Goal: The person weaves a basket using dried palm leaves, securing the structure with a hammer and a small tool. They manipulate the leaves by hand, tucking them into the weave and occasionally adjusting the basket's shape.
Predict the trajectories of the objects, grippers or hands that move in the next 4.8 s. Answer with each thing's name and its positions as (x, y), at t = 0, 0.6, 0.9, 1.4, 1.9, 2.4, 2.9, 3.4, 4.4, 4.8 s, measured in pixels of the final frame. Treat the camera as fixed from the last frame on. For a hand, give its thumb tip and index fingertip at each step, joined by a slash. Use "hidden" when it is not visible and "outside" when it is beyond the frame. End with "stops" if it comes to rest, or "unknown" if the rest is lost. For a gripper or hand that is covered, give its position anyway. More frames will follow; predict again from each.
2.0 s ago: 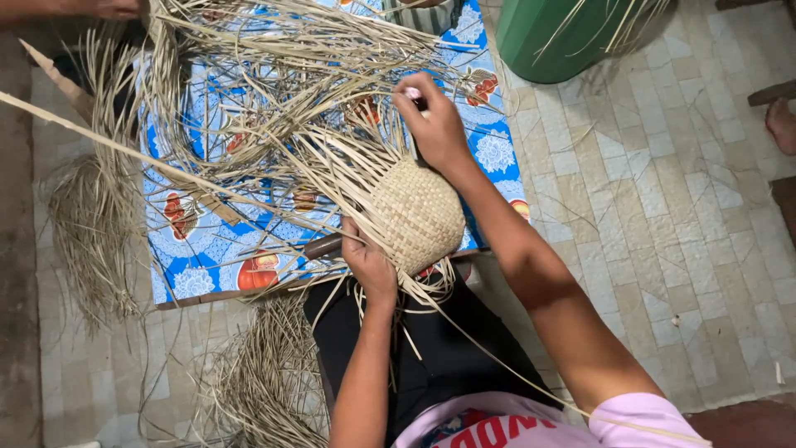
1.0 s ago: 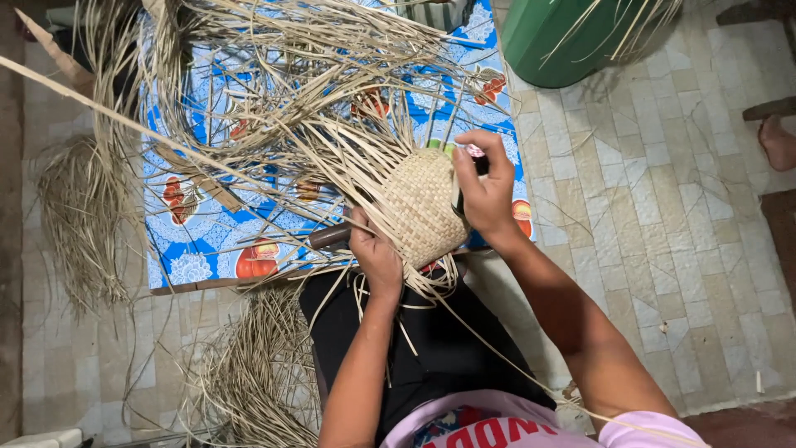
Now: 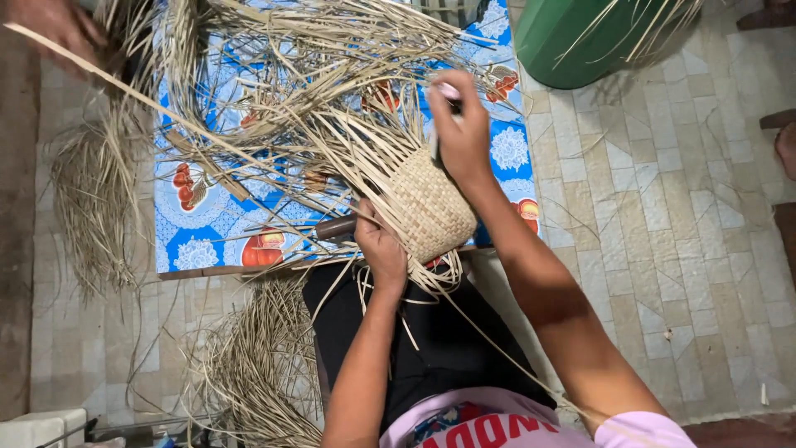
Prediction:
partly woven palm-leaf basket on a wooden form: (425, 205) (422, 206) (419, 205) (421, 198) (426, 196) (419, 201) (419, 208) (430, 201) (445, 209) (440, 209)
small dark bottle with white label and pink cap: (443, 124) (437, 140) (442, 168) (458, 216) (451, 235) (430, 215) (411, 119) (497, 238) (486, 260) (483, 258)
left hand: (378, 202)/(388, 219) (380, 201)/(390, 217) (375, 197)/(392, 209) (379, 193)/(391, 205) (380, 192)/(391, 202) (378, 195)/(389, 201) (383, 197)/(390, 191) (375, 204)/(379, 196) (401, 233)/(393, 196) (394, 232)/(380, 205)
right hand: (434, 92)/(431, 86) (431, 108)/(428, 98) (436, 136)/(438, 120) (456, 191)/(465, 181) (449, 222)/(458, 211) (425, 191)/(429, 186) (390, 92)/(392, 79) (472, 204)/(461, 186) (459, 261)/(478, 208) (456, 255)/(472, 208)

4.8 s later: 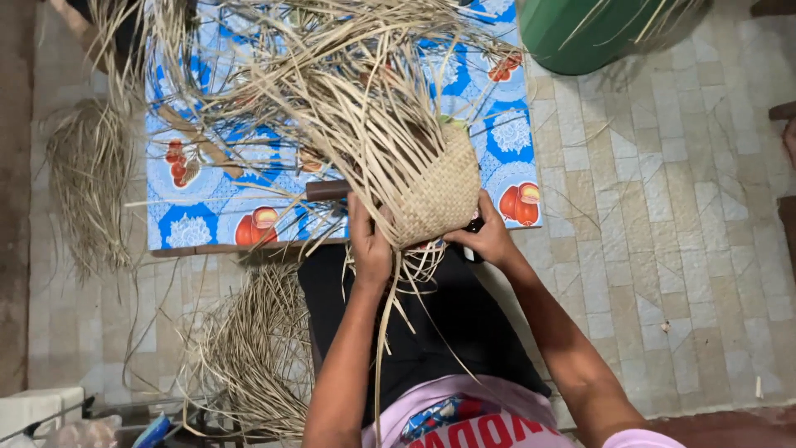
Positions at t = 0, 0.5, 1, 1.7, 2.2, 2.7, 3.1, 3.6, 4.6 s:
small dark bottle with white label and pink cap: (473, 240) (471, 238) (471, 232) (475, 182) (460, 123) (461, 107) (479, 123) (483, 132) hidden
left hand: (382, 210)/(368, 182) (372, 191)/(377, 163) (374, 197)/(386, 184) (373, 199)/(382, 191) (376, 199)/(385, 190) stops
right hand: (446, 237)/(463, 190) (443, 235)/(459, 186) (439, 233)/(455, 185) (482, 158)/(495, 149) (460, 85)/(462, 75) (435, 71)/(436, 60) (430, 121)/(416, 114) (427, 133)/(419, 136) (400, 118)/(396, 114)

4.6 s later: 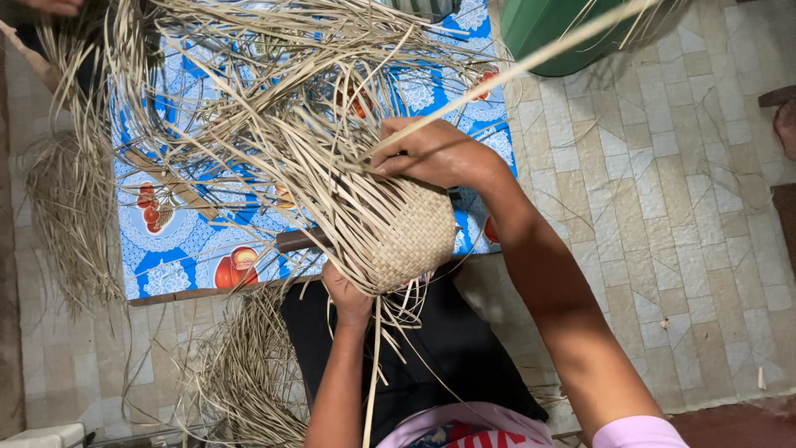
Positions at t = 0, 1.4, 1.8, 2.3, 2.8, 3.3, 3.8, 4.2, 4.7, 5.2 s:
small dark bottle with white label and pink cap: hidden (462, 175) (457, 175) (465, 178) (474, 182) (465, 183) (464, 184) (463, 185) (451, 219) (460, 249)
right hand: (374, 170)/(370, 164) (413, 176)/(411, 174) (407, 172)/(408, 171) (399, 166)/(399, 162) (421, 186)/(413, 180) (411, 190)/(411, 186) (396, 178)/(400, 178) (447, 128)/(454, 136) (464, 178)/(453, 191) (471, 209)/(465, 223)

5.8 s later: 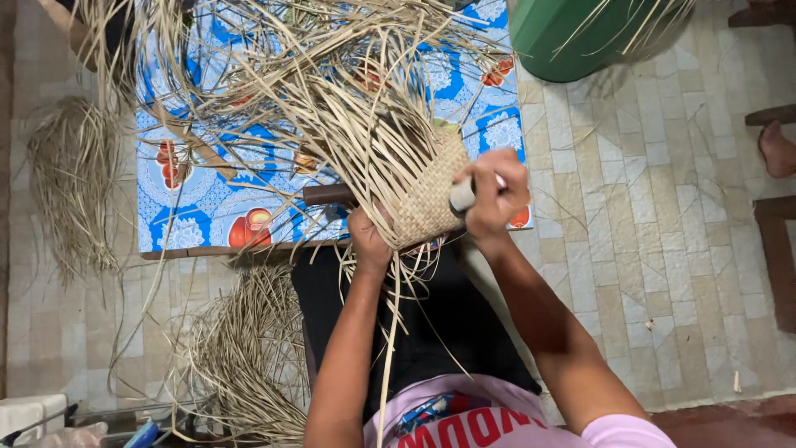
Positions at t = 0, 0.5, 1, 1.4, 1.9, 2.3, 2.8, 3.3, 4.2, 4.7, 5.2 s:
partly woven palm-leaf basket on a wooden form: (427, 190) (425, 191) (421, 175) (414, 188) (410, 186) (427, 179) (428, 176) (428, 176) stops
small dark bottle with white label and pink cap: (470, 192) (473, 216) (473, 193) (433, 131) (435, 165) (470, 208) (458, 205) (446, 196) (411, 189) (419, 235) (423, 240)
left hand: (381, 206)/(393, 209) (383, 201)/(393, 206) (378, 193)/(390, 202) (383, 188)/(395, 200) (385, 188)/(400, 197) (382, 189)/(394, 202) (386, 191)/(396, 204) (388, 189)/(398, 203) (390, 190)/(396, 208) stops
right hand: (473, 155)/(474, 169) (488, 192)/(483, 198) (483, 164)/(483, 177) (438, 92)/(439, 105) (439, 129)/(437, 146) (491, 182)/(477, 185) (471, 179)/(463, 190) (461, 171)/(451, 181) (414, 169)/(412, 180) (419, 251)/(414, 238) (419, 249)/(416, 238)

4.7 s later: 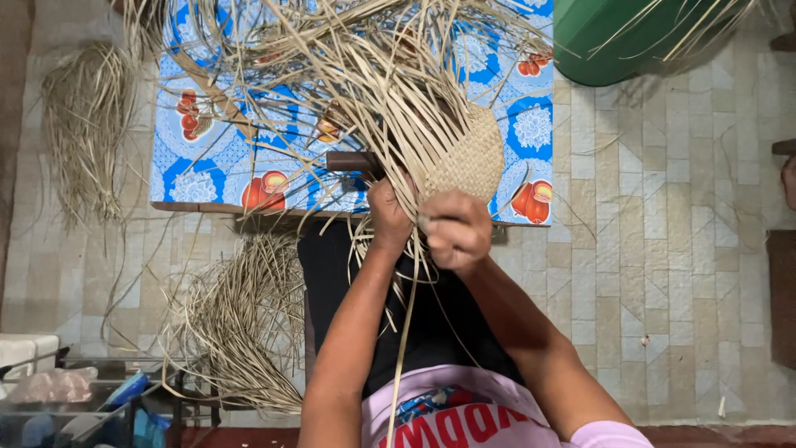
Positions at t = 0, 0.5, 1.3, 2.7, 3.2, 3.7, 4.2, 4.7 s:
small dark bottle with white label and pink cap: (435, 224) (439, 229) (493, 159) (480, 198) (444, 183) (472, 151) (461, 112) (464, 169)
left hand: (413, 181)/(411, 195) (411, 179)/(413, 195) (414, 182)/(412, 195) (396, 178)/(410, 199) (406, 179)/(417, 193) (398, 182)/(411, 199) stops
right hand: (434, 240)/(430, 226) (434, 238)/(432, 226) (539, 121)/(527, 121) (492, 191)/(495, 189) (458, 186)/(448, 183) (493, 129)/(483, 135) (476, 79)/(470, 81) (471, 151)/(461, 154)

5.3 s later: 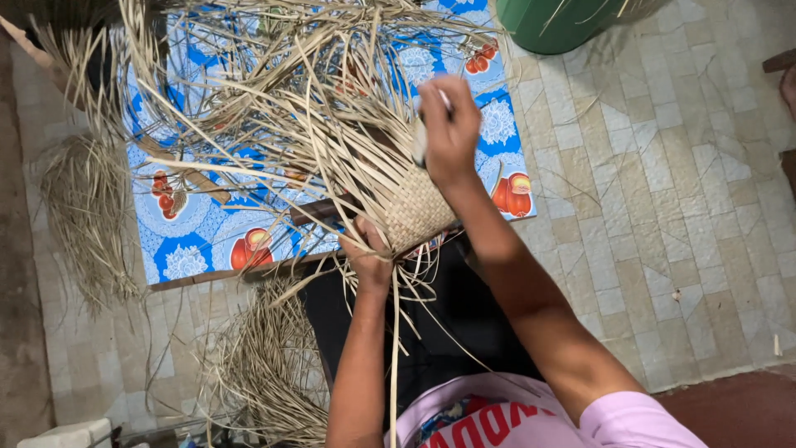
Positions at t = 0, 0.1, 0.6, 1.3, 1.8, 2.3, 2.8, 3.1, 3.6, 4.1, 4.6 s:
small dark bottle with white label and pink cap: (427, 133) (419, 121) (433, 125) (465, 154) (467, 159) (462, 156) (461, 168) (429, 127) (440, 151) (471, 218) (455, 201)
right hand: (426, 98)/(422, 109) (422, 70)/(414, 78) (432, 89)/(425, 97) (488, 105)/(478, 106) (481, 101)/(476, 106) (472, 107)/(466, 117) (473, 122)/(467, 132) (439, 82)/(430, 90) (443, 107)/(436, 111) (495, 204)/(480, 199) (470, 168)/(463, 176)

